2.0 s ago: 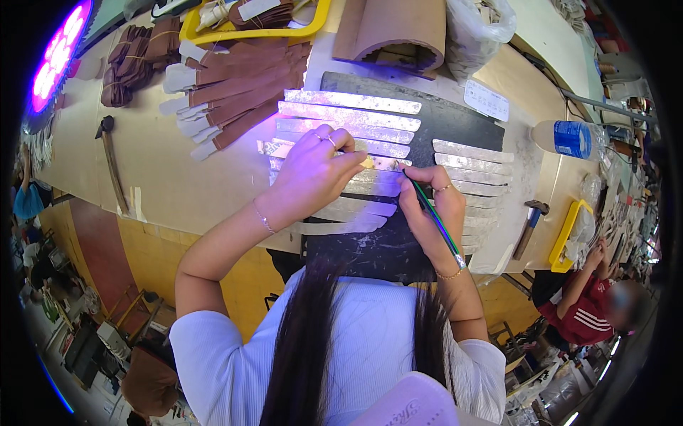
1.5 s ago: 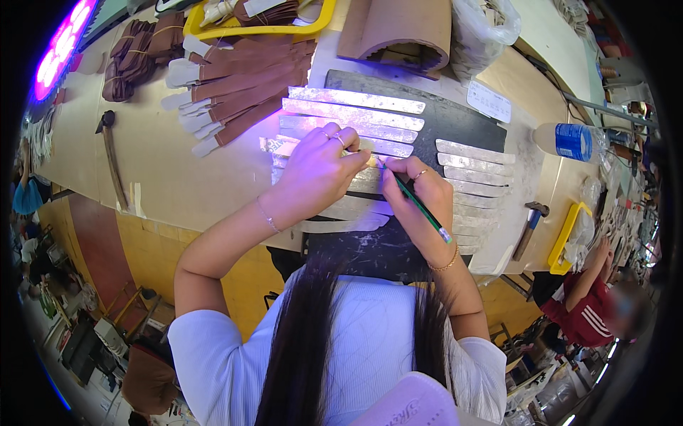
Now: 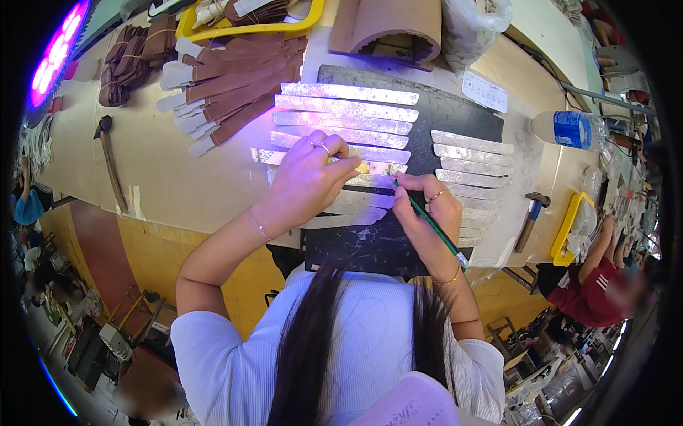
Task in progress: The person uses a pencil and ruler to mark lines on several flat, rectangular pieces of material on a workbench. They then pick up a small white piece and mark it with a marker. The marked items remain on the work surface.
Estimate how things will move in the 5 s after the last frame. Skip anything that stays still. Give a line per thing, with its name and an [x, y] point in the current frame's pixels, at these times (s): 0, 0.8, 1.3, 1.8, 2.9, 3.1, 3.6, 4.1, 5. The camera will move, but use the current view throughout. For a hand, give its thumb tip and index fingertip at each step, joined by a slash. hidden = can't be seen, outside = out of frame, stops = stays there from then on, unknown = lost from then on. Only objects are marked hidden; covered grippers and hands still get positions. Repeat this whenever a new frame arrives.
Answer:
green pencil: [430, 222] [427, 218] [408, 204] [408, 202] [425, 233] [420, 229] [405, 214] [409, 200] [437, 235]
yellow template ruler strip: [359, 166] [357, 167] [360, 167] [360, 168] [355, 178] [354, 178] [355, 178] [356, 177] [350, 200]
left hand: [352, 175]/[359, 162] [351, 175]/[364, 161] [352, 173]/[363, 163] [353, 174]/[360, 164] [348, 186]/[353, 173] [347, 186]/[352, 173] [345, 185]/[353, 174] [348, 185]/[354, 176] [344, 209]/[345, 197]
right hand: [397, 192]/[402, 186] [392, 190]/[397, 181] [379, 180]/[386, 174] [380, 178]/[384, 174] [393, 204]/[399, 195] [388, 202]/[395, 195] [372, 189]/[379, 187] [372, 183]/[380, 184] [401, 204]/[405, 199]

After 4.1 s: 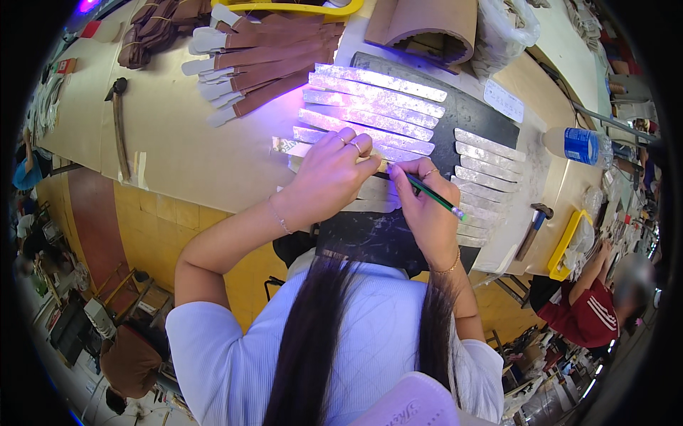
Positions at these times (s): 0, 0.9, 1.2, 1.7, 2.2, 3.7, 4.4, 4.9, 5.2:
green pencil: [427, 192] [450, 229] [450, 229] [442, 225] [421, 210] [439, 232] [406, 232] [408, 226] [428, 236]
yellow template ruler strip: [377, 165] [369, 187] [370, 186] [371, 182] [370, 182] [360, 192] [359, 191] [361, 191] [353, 195]
left hand: [367, 172]/[375, 163] [362, 195]/[365, 183] [360, 194]/[368, 181] [361, 190]/[365, 179] [359, 188]/[368, 178] [345, 197]/[358, 186] [346, 197]/[359, 185] [348, 198]/[359, 186] [342, 204]/[350, 191]
right hand: [393, 172]/[400, 174] [419, 195]/[422, 191] [415, 196]/[420, 191] [407, 195]/[411, 191] [388, 188]/[393, 189] [404, 199]/[409, 200] [379, 207]/[386, 203] [380, 204]/[387, 201] [394, 210]/[399, 205]

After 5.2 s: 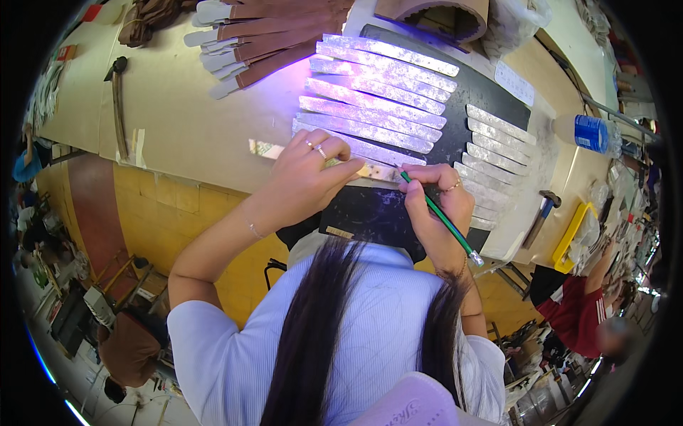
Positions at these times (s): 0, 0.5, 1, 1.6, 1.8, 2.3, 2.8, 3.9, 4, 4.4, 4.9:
green pencil: [440, 215] [439, 217] [437, 219] [407, 220] [408, 219] [420, 220] [409, 213] [458, 220] [467, 227] [524, 211] [523, 148]
yellow template ruler strip: [361, 169] [359, 180] [359, 180] [358, 179] [358, 179] [359, 178] [359, 178] [431, 134] [431, 149] [502, 186] [508, 134]
left hand: [349, 179]/[358, 166] [348, 189]/[352, 176] [348, 188]/[352, 175] [348, 186]/[353, 175] [348, 185]/[353, 175] [348, 186]/[352, 175] [350, 185]/[354, 175] [428, 164]/[414, 95] [440, 185]/[445, 136] [459, 164]/[470, 146] [465, 123]/[470, 110]
right hand: [404, 186]/[409, 180] [411, 188]/[414, 181] [406, 188]/[412, 182] [378, 192]/[385, 188] [378, 193]/[385, 188] [389, 195]/[393, 184] [375, 192]/[384, 186] [429, 186]/[438, 150] [435, 199]/[429, 171] [494, 201]/[509, 179] [505, 141]/[513, 132]

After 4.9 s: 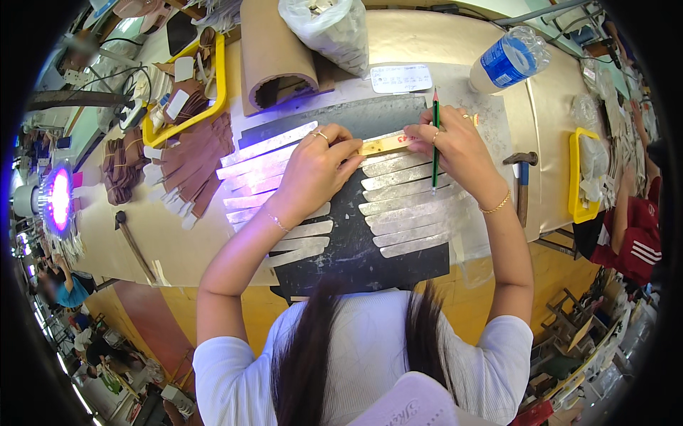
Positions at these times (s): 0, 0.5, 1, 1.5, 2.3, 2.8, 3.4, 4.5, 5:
green pencil: [435, 141] [435, 139] [435, 139] [460, 157] [419, 132] [469, 141] [466, 154] [425, 145] [478, 152]
yellow template ruler strip: [411, 138] [405, 137] [405, 137] [408, 136] [413, 132] [407, 143] [410, 146] [420, 141] [418, 154]
left hand: [360, 159]/[358, 144] [365, 157]/[364, 144] [368, 155]/[366, 144] [368, 153]/[367, 143] [369, 152]/[369, 145] [368, 163]/[367, 151] [373, 167]/[372, 155] [374, 165]/[374, 157] [380, 175]/[379, 161]
right hand: [412, 147]/[414, 132] [413, 145]/[409, 129] [414, 144]/[410, 127] [417, 131]/[412, 113] [380, 133]/[386, 134] [416, 133]/[416, 129] [415, 144]/[415, 141] [387, 147]/[391, 148] [429, 141]/[423, 142]

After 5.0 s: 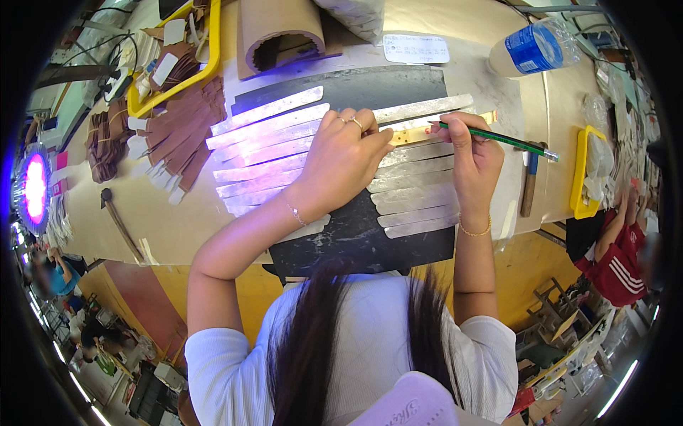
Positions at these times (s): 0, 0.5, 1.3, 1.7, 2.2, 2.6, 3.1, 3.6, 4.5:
green pencil: [497, 137] [504, 154] [463, 143] [456, 143] [496, 161] [494, 165] [464, 161] [454, 162] [492, 185]
yellow template ruler strip: [432, 131] [440, 135] [448, 132] [446, 132] [437, 147] [438, 149] [449, 145] [446, 146] [438, 163]
left hand: [389, 149]/[389, 135] [399, 154]/[398, 142] [399, 151]/[397, 141] [398, 151]/[397, 142] [396, 167]/[393, 154] [391, 168]/[391, 154] [393, 166]/[393, 155] [394, 165]/[394, 156] [393, 180]/[395, 168]
right hand: [447, 119]/[439, 118] [457, 133]/[450, 129] [419, 135]/[420, 131] [417, 132]/[419, 132] [450, 139]/[446, 139] [445, 144]/[442, 141] [418, 151]/[420, 148] [414, 148]/[417, 148] [446, 161]/[440, 156]

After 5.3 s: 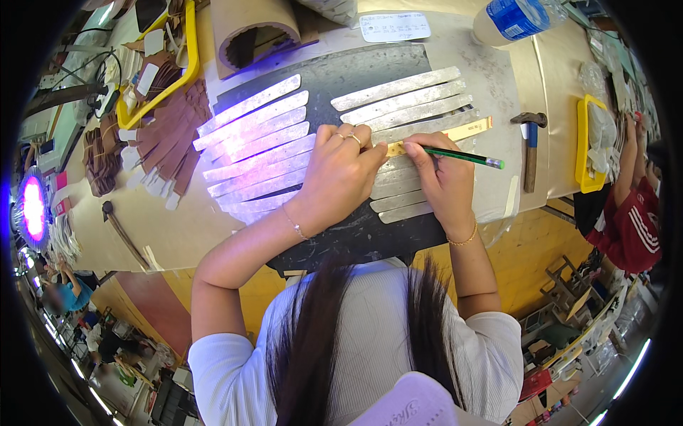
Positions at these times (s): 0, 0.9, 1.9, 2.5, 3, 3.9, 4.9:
green pencil: [454, 153] [488, 168] [443, 179] [488, 175] [484, 183] [446, 186] [478, 200]
yellow template ruler strip: [440, 137] [428, 154] [437, 155] [429, 164] [429, 168] [441, 164] [433, 178]
left hand: [384, 160]/[383, 150] [380, 175]/[380, 164] [378, 181]/[379, 170] [384, 185]/[386, 172] [384, 188]/[384, 177] [383, 186]/[386, 176] [390, 198]/[392, 185]
right hand: [407, 144]/[409, 142] [444, 148]/[432, 143] [400, 165]/[403, 162] [438, 156]/[429, 153] [433, 165]/[430, 160] [404, 172]/[408, 169] [431, 177]/[429, 170]

